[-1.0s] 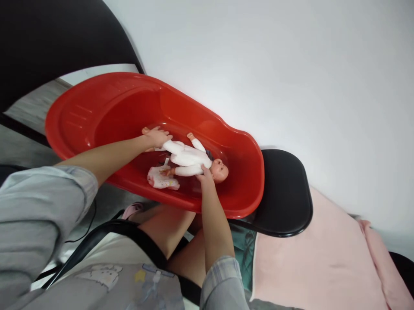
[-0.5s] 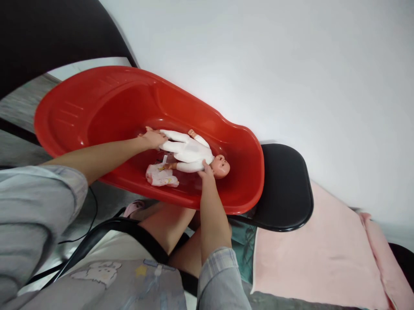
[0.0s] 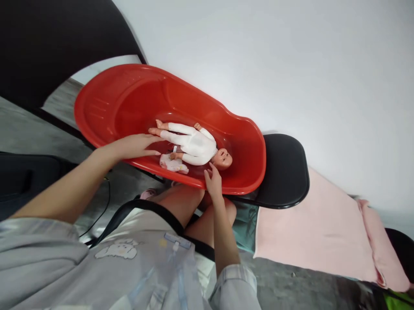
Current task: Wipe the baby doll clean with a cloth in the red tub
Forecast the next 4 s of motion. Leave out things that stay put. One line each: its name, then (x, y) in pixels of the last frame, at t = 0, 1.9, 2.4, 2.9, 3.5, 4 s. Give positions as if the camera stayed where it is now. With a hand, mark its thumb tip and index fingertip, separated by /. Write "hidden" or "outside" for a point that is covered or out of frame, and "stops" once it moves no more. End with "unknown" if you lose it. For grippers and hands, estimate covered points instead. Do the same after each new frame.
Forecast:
left hand: (162, 153)/(163, 142) (126, 139)/(124, 148) (121, 142)/(115, 151) (124, 143)/(122, 152) (132, 144)/(130, 155) (139, 145)/(136, 153)

